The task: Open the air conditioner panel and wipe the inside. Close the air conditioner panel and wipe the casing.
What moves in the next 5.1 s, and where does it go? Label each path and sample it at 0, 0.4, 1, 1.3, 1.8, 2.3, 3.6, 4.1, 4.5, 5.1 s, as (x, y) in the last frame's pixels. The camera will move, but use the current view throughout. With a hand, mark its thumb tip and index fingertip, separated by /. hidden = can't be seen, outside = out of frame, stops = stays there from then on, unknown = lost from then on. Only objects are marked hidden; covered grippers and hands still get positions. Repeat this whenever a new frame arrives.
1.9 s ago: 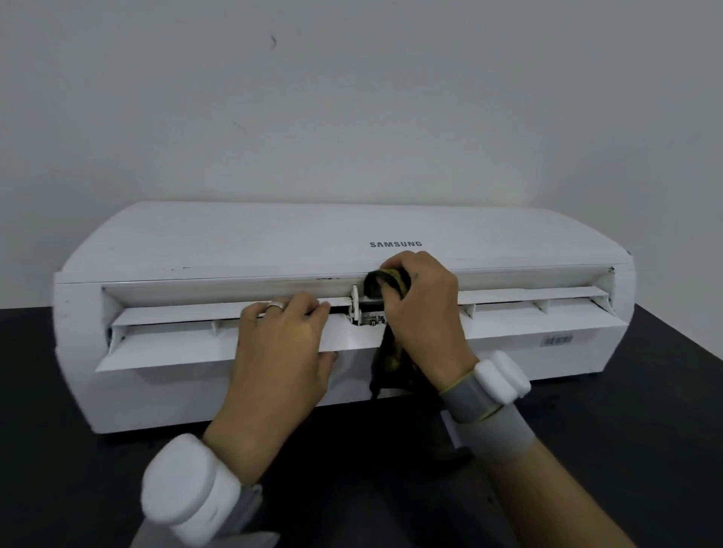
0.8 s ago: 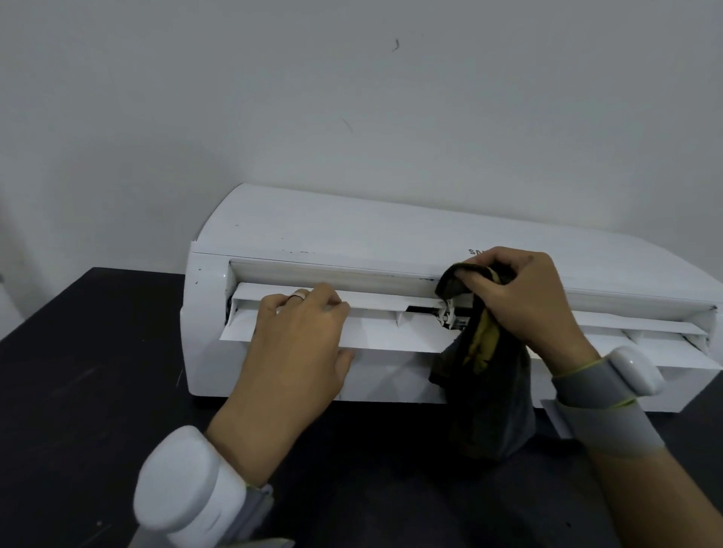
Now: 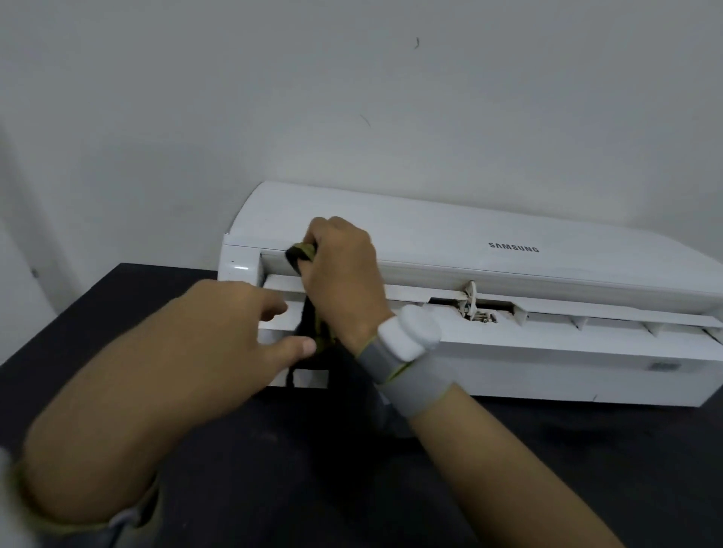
yellow and dark grey cleaning cloth: (333, 345) (343, 358) (498, 368) (555, 420) (553, 399) (535, 381) (527, 446) (544, 446) (548, 451) (532, 460)
white air conditioner louver panel: (480, 322) (480, 322) (480, 322) (484, 325) (481, 325) (492, 307) stops
left hand: (323, 333)/(303, 283) (283, 309)/(274, 286) (355, 324)/(367, 281) (400, 343)/(395, 258) (384, 338)/(390, 272) (394, 277)/(395, 230) (533, 362)/(519, 395) (478, 340)/(471, 375) (476, 345)/(470, 377) (527, 378)/(537, 383)
right hand: (312, 250)/(313, 248) (322, 250)/(327, 249) (519, 273)/(518, 274) (570, 337)/(568, 349) (565, 312)/(557, 321) (552, 281)/(546, 287) (534, 424)/(525, 409) (670, 410)/(664, 369) (655, 414)/(644, 370) (550, 378)/(561, 362)

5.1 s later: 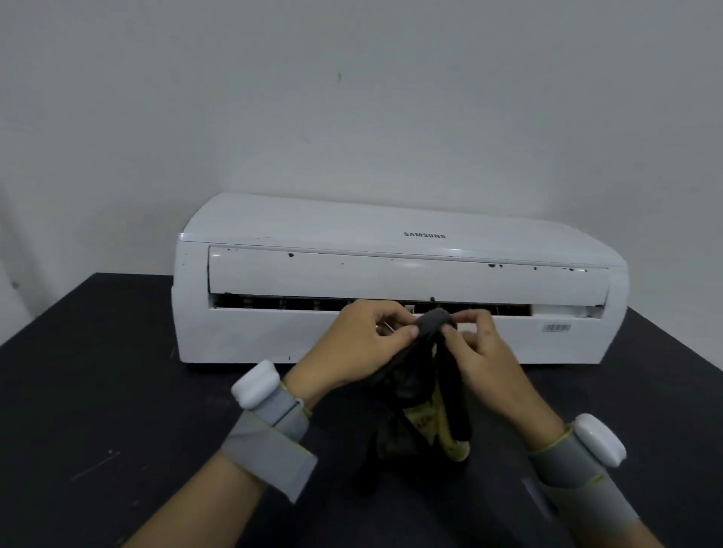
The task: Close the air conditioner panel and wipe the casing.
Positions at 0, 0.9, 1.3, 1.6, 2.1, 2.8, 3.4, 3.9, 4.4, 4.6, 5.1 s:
yellow and dark grey cleaning cloth: (420, 390) (221, 261) (232, 258) (323, 259) (342, 263) (486, 278) (433, 277) (562, 282) (580, 282) (638, 296) (580, 301)
left hand: (415, 327)/(421, 330) (183, 271)/(180, 239) (196, 280)/(203, 244) (228, 301)/(236, 264) (256, 312)/(263, 271) (256, 305)/(259, 268) (324, 303)/(323, 266) (343, 295)/(332, 263) (388, 301)/(392, 261) stops
right hand: (432, 326)/(447, 316) (218, 288)/(200, 252) (226, 284)/(217, 267) (325, 280)/(316, 254) (340, 281)/(328, 237) (479, 296)/(479, 263) (443, 294)/(425, 258) (552, 295)/(560, 259) (571, 297)/(574, 263) (624, 309)/(635, 276) (578, 316)/(579, 281)

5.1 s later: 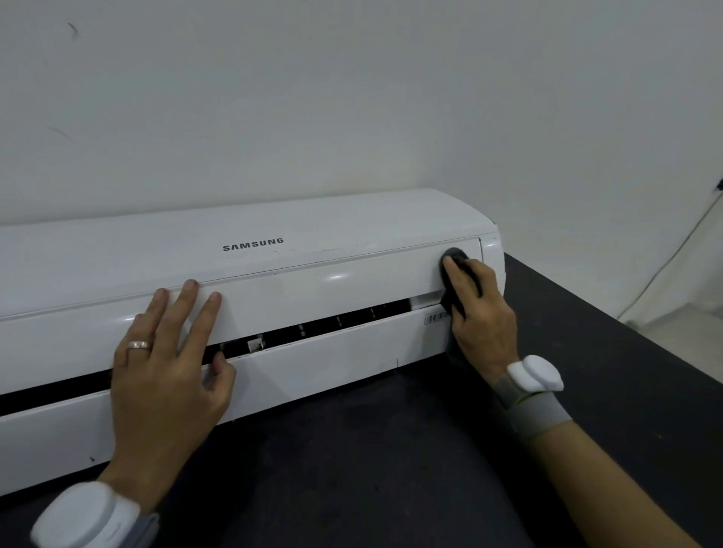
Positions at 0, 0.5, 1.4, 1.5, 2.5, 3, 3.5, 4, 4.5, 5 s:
yellow and dark grey cleaning cloth: (454, 280) (509, 272) (423, 323) (385, 347) outside outside outside outside outside outside
left hand: (210, 344)/(206, 293) (209, 347)/(206, 293) (287, 378)/(299, 340) (332, 411)/(336, 351) (152, 525)/outside outside outside/(29, 516) outside/(22, 529) outside outside
right hand: (456, 297)/(448, 259) (501, 290)/(504, 248) (422, 312)/(433, 259) (383, 344)/(396, 284) outside/(219, 529) outside/(170, 537) (231, 506)/(220, 472) outside/(243, 506) (245, 389)/(229, 381) (199, 546)/outside

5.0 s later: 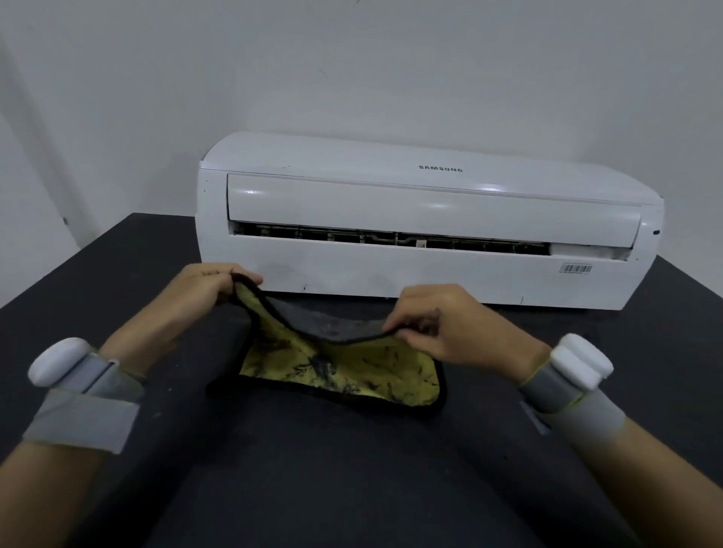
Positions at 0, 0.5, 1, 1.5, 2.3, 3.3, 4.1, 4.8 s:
yellow and dark grey cleaning cloth: (337, 350) (334, 367) (349, 300) (355, 409) (353, 425) (298, 425) (101, 271) (174, 253)
left hand: (227, 287)/(263, 283) (275, 312)/(269, 286) (268, 258)/(262, 263) (254, 442)/(249, 427) (262, 388)/(235, 378) (275, 406)/(250, 353) (69, 260)/(68, 209) (143, 271)/(151, 248)
right hand: (396, 329)/(383, 327) (395, 347)/(417, 323) (446, 265)/(458, 261) (480, 415)/(481, 398) (428, 392)/(444, 364) (316, 411)/(320, 353) (139, 254)/(131, 220) (141, 280)/(157, 257)

